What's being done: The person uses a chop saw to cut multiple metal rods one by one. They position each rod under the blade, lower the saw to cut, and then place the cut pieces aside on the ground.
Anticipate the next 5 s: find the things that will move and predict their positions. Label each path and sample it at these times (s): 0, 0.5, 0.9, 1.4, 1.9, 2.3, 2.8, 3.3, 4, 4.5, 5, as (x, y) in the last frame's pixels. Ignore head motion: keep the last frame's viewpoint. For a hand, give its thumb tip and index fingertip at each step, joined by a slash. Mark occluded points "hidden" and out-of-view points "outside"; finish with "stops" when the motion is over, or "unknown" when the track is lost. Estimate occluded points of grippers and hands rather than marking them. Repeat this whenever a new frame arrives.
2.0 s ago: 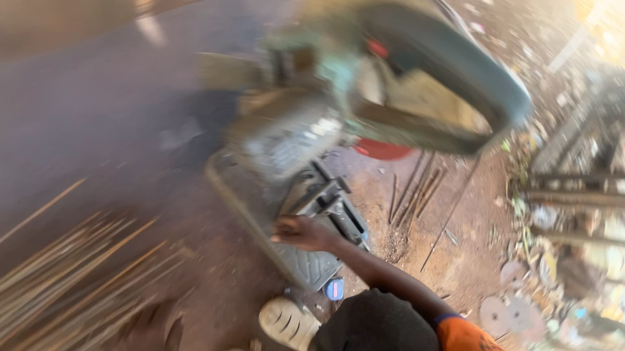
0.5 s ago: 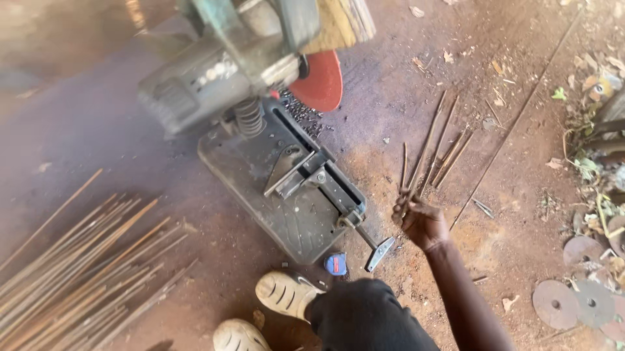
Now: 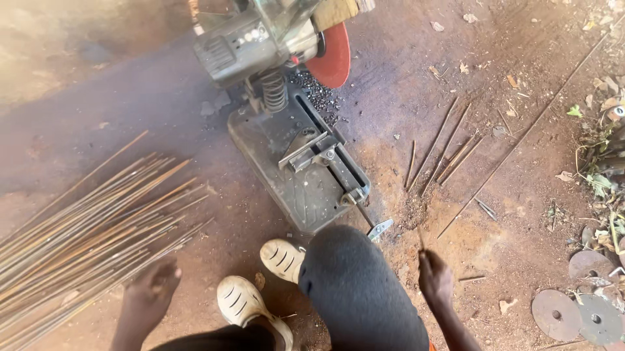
chop saw with yellow blade guard: (283, 68) (283, 68) (283, 68) (267, 68) (311, 114) (313, 132) (311, 137) (308, 124) (307, 126) (304, 133) (304, 133)
thin rusty metal rod: (422, 246) (287, 197) (264, 174) (266, 174) (264, 175) (259, 177) (257, 179) stops
left hand: (178, 271)/(174, 256) (231, 222)/(226, 201) (221, 206)/(217, 208) (224, 201)/(220, 204) (225, 197)/(220, 205) (228, 196)/(224, 202) stops
right hand: (422, 252)/(419, 252) (317, 197)/(310, 190) (318, 174)/(314, 166) (319, 31)/(321, 3) (320, 123)/(324, 101) (339, 176)/(337, 162) (341, 183)/(339, 171) (336, 166)/(334, 147) (324, 164)/(327, 137) (329, 172)/(327, 161) (330, 173)/(328, 160)

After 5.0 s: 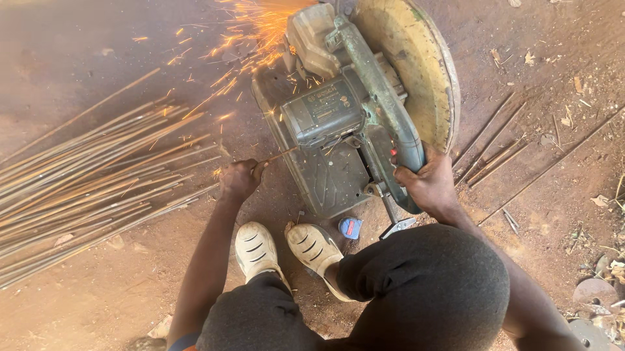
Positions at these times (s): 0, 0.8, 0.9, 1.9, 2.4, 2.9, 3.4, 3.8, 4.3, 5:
left hand: (265, 163)/(256, 169) (266, 163)/(260, 167) (266, 163)/(260, 169) (267, 162)/(258, 167) (267, 161)/(258, 167) (271, 159)/(262, 165) (273, 159)/(265, 164) (273, 160)/(264, 163) (275, 161)/(266, 168) (278, 161)/(268, 165)

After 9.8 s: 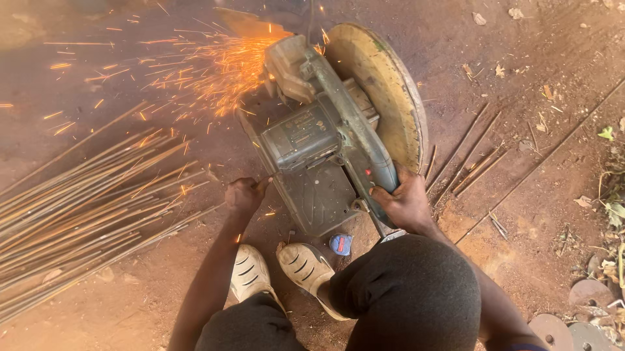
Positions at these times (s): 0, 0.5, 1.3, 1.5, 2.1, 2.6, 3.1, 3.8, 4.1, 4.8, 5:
chop saw with yellow blade guard: (338, 131) (338, 125) (337, 128) (338, 129) (338, 127) (339, 127) (338, 127) (343, 106) (344, 112) (334, 129) (336, 127)
thin rusty metal rod: (279, 173) (283, 172) (280, 171) (280, 172) (282, 168) (281, 171) (281, 170) (294, 166) (292, 161) (276, 168) (277, 169)
right hand: (376, 192)/(379, 170) (384, 189)/(382, 170) (375, 192)/(381, 166) (377, 191)/(382, 167) (382, 186)/(382, 161) (375, 188)/(378, 165) (378, 190)/(381, 169) (373, 140)/(383, 128) (377, 153)/(381, 141) (371, 186)/(372, 169) (372, 187)/(373, 169)

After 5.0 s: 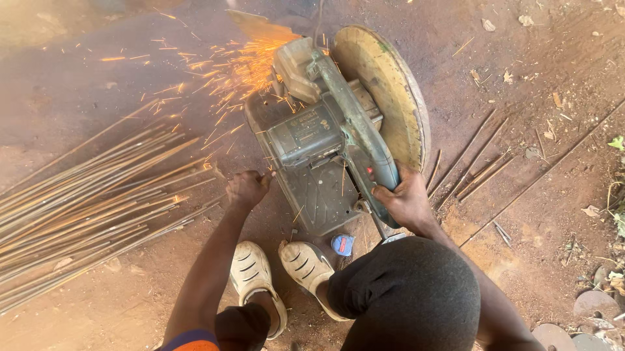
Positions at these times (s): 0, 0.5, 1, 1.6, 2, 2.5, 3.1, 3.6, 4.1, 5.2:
chop saw with yellow blade guard: (342, 129) (341, 130) (338, 129) (341, 131) (342, 129) (341, 131) (347, 125) (350, 124) (350, 117) (348, 119)
right hand: (376, 190)/(377, 172) (375, 191)/(376, 173) (377, 181)/(376, 161) (378, 190)/(379, 171) (379, 190)/(383, 169) (378, 187)/(378, 170) (377, 187)/(381, 165) (386, 183)/(387, 155) (384, 186)/(387, 161) (380, 182)/(384, 162)

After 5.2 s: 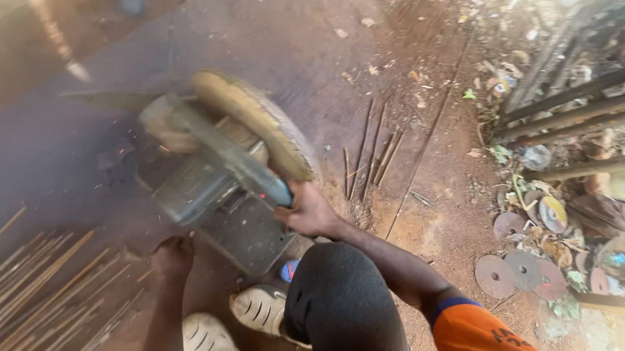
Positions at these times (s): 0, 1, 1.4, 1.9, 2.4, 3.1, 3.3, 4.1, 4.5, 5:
chop saw with yellow blade guard: (225, 166) (229, 170) stops
right hand: (278, 212)/(278, 190) (281, 215)/(280, 193) (279, 211)/(274, 191) (284, 216)/(279, 190) (281, 220)/(281, 195) (282, 216)/(279, 196) (282, 217)/(279, 194) (291, 216)/(287, 191) (286, 218)/(283, 198) (287, 219)/(283, 194)

